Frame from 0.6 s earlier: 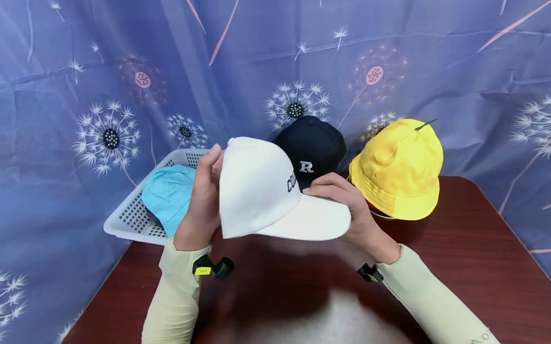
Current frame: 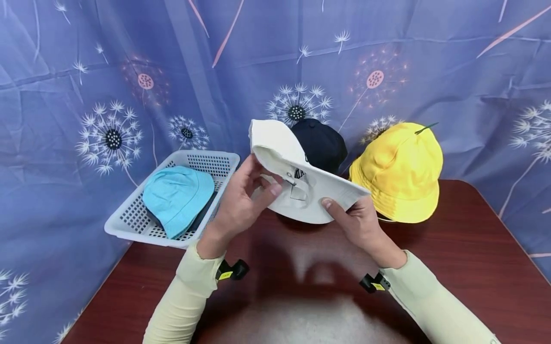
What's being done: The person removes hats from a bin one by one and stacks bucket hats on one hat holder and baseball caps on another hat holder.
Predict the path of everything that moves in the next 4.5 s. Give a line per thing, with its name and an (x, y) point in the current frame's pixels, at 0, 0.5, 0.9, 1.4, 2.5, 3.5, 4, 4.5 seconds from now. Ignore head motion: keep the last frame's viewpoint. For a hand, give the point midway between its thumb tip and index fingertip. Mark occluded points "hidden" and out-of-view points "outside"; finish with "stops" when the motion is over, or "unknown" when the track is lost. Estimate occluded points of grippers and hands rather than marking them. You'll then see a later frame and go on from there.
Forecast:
white Colorado baseball cap: (300, 175) (299, 173) (302, 173) (309, 165) (317, 160) (314, 153) (303, 166) (287, 183)
left hand: (283, 170) (301, 187) (295, 190) (273, 186) (220, 158) (232, 163) (241, 158) (227, 155)
right hand: (325, 194) (322, 196) (323, 195) (342, 187) (377, 172) (376, 180) (350, 203) (329, 215)

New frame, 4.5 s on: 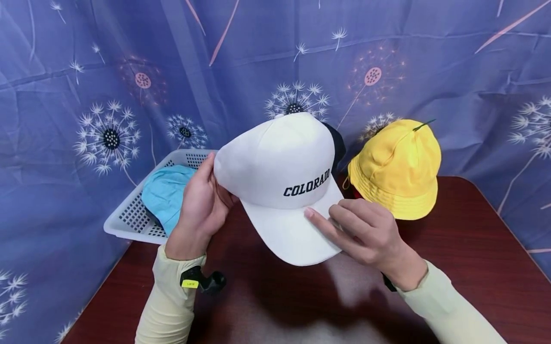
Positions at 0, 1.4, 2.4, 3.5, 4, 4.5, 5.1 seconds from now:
white Colorado baseball cap: (284, 182) (280, 201) (297, 205) (306, 161) (309, 149) (308, 151) (307, 160)
left hand: (224, 154) (221, 149) (250, 153) (270, 115) (271, 117) (273, 124) (279, 136)
right hand: (326, 213) (345, 187) (336, 161) (356, 123) (354, 114) (351, 124) (343, 135)

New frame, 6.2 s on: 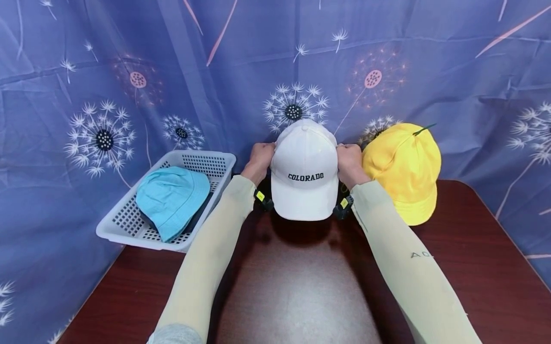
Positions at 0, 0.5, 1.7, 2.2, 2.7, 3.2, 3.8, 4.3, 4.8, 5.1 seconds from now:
left hand: (280, 147) (280, 147) (276, 145) (273, 151) (268, 157) (268, 161) (268, 173) (266, 181) (242, 179) (218, 171)
right hand: (340, 149) (342, 150) (344, 149) (344, 152) (347, 155) (346, 164) (338, 175) (322, 191) (309, 197) (295, 201)

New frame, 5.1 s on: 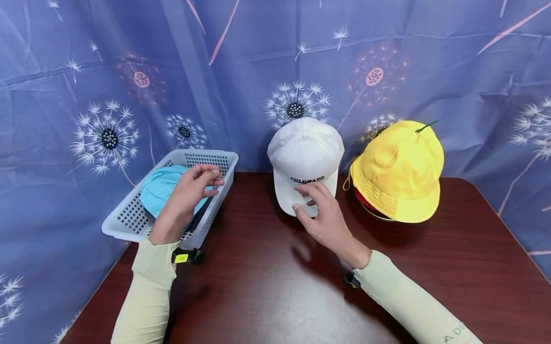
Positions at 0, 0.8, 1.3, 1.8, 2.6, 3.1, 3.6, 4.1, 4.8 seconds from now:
light blue bucket hat: (167, 190) (167, 190) (167, 190) (167, 190) (177, 197) stops
left hand: (220, 169) (184, 166) (173, 169) (157, 174) (151, 179) (147, 181) (152, 177) (155, 176) (165, 171)
right hand: (298, 198) (260, 204) (242, 209) (220, 221) (197, 233) (195, 237) stops

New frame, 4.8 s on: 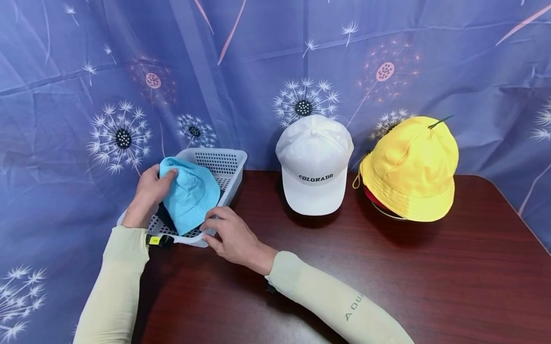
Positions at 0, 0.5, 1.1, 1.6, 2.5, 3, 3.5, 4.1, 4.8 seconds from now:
light blue bucket hat: (189, 193) (191, 187) (199, 177) (206, 177) (212, 177) (224, 181) (240, 189) (251, 198) (273, 198)
left hand: (175, 170) (173, 156) (177, 144) (182, 143) (184, 141) (194, 141) (214, 145) (234, 152) (250, 163)
right hand: (204, 235) (204, 235) (204, 235) (206, 235) (225, 235) (268, 227) (296, 194) (296, 205) (316, 198)

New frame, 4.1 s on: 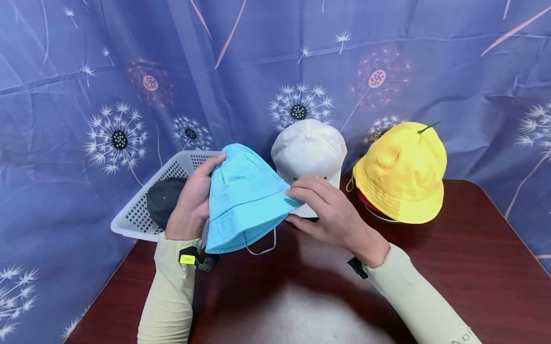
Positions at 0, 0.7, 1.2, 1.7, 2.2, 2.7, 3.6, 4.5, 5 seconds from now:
light blue bucket hat: (246, 199) (268, 199) (301, 192) (308, 188) (300, 198) (298, 213) (304, 198) (311, 157) (313, 155)
left hand: (230, 154) (246, 165) (268, 171) (282, 186) (303, 194) (314, 213) (295, 189) (240, 158) (234, 156)
right hand: (290, 206) (309, 199) (331, 185) (335, 182) (320, 192) (313, 203) (327, 194) (381, 160) (393, 153)

